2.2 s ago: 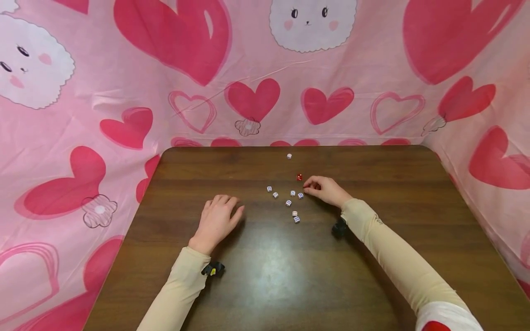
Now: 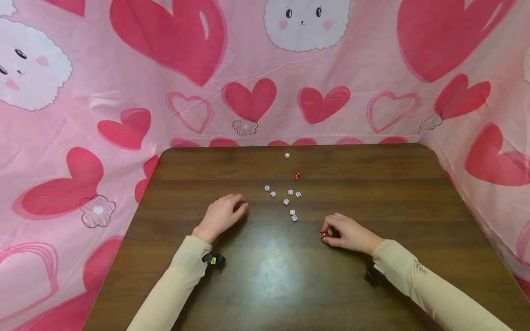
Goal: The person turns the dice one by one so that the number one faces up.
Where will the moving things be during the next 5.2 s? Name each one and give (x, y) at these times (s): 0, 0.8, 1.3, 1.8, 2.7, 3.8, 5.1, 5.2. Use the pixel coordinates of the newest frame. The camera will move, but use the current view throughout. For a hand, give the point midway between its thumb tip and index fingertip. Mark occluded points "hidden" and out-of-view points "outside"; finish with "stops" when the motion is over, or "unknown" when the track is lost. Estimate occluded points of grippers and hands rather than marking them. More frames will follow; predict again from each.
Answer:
red die: (324, 235) (323, 236) (323, 235) (322, 235) (322, 235) (312, 237) stops
white die: (267, 188) (267, 189) (266, 189) (265, 189) (263, 201) (295, 236) stops
left hand: (246, 206) (265, 187) (268, 191) (267, 192) (264, 206) (297, 241) stops
right hand: (324, 240) (324, 241) (323, 240) (323, 239) (323, 240) (312, 242) (301, 198) (298, 194)

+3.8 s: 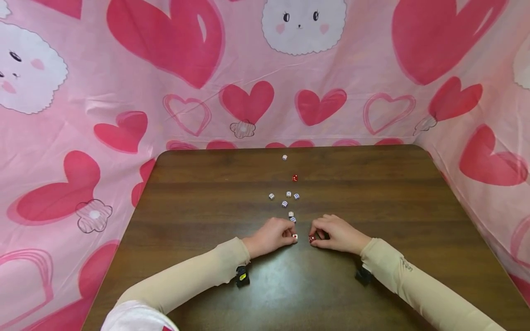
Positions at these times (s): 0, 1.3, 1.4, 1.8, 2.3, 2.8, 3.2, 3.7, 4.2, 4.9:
white die: (296, 196) (296, 196) (296, 196) (299, 193) (297, 194) (297, 193) (297, 193) (298, 192) (300, 193) (314, 212)
right hand: (312, 244) (300, 199) (297, 195) (294, 198) (297, 195) (295, 195) (297, 194) (298, 194) (298, 195) (313, 216)

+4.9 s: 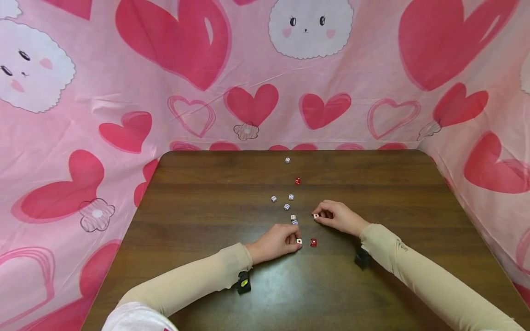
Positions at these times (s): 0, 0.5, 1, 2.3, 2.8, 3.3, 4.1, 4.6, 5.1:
white die: (316, 216) (326, 234) (325, 242) stops
left hand: (301, 246) (302, 245) (302, 248) (275, 202) (274, 203) (273, 202) (276, 204) stops
right hand: (315, 220) (325, 239) (328, 248) stops

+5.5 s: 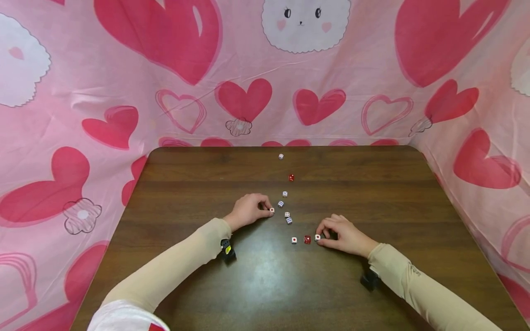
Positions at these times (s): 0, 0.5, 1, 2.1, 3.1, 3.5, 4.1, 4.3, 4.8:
white die: (272, 211) (275, 224) (281, 238) stops
white die: (289, 220) (289, 220) (289, 220) (289, 220) (296, 212) (305, 203) (302, 204) (299, 197) (299, 198)
left hand: (272, 214) (276, 228) (280, 244) stops
right hand: (320, 242) (320, 242) (320, 242) (310, 223) (296, 216) (304, 206) (305, 206) (304, 205) (298, 199)

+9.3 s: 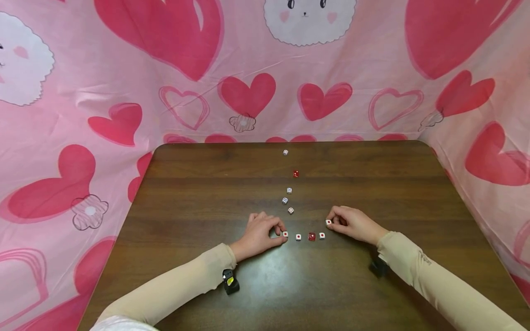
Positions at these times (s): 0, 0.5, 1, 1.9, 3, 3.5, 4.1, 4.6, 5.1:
white die: (329, 222) (331, 229) stops
white die: (291, 211) (291, 211) (291, 211) (292, 210) (294, 212) (294, 212) (290, 213) (282, 220) (278, 229)
left hand: (286, 239) (286, 238) (286, 239) (291, 212) (293, 212) (296, 214) (292, 218) (283, 224) (278, 235)
right hand: (329, 227) (332, 235) stops

